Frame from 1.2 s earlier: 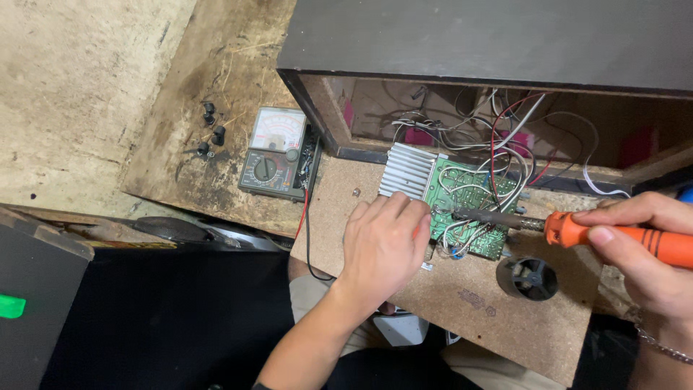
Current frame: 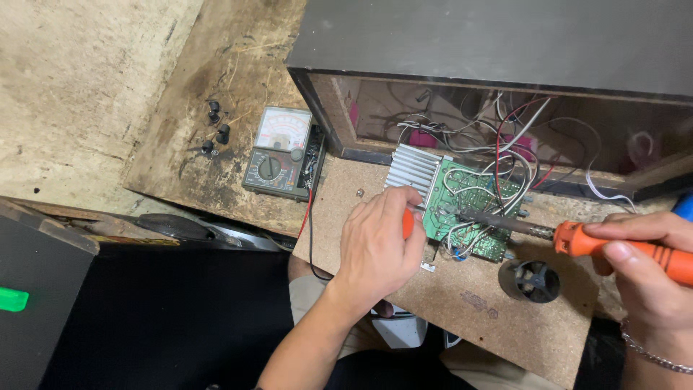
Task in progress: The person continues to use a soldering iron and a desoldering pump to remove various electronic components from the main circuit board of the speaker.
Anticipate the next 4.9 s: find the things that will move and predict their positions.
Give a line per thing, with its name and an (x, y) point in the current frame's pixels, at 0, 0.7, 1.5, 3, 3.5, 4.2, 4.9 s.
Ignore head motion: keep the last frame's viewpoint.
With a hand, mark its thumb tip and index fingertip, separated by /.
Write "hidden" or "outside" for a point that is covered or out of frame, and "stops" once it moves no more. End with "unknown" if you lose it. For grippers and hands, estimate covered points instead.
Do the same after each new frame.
orange and blue desoldering pump: (407, 224) (421, 222) (429, 221) (432, 217) (441, 215) (397, 231) (382, 234)
left hand: (416, 220)/(415, 202) (429, 215)/(429, 207) (433, 217)/(433, 210) (436, 214)/(435, 203) (440, 216)/(440, 200) (408, 224)/(405, 213) (392, 229)/(390, 214)

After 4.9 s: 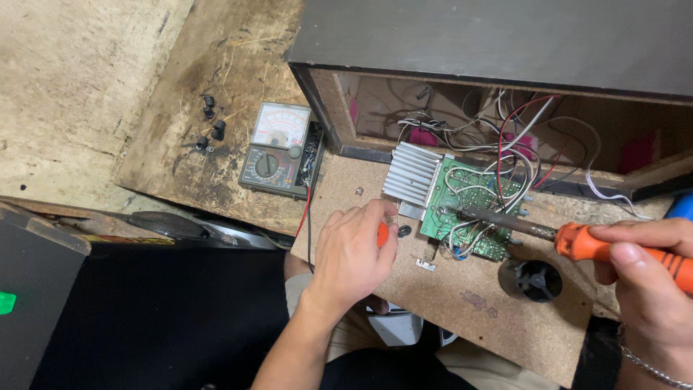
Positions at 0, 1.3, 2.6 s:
orange-handled soldering iron: (579, 242) (569, 251) (561, 256)
right hand: (620, 251)/(606, 233) (594, 254)/(580, 244) (578, 273)/(569, 247)

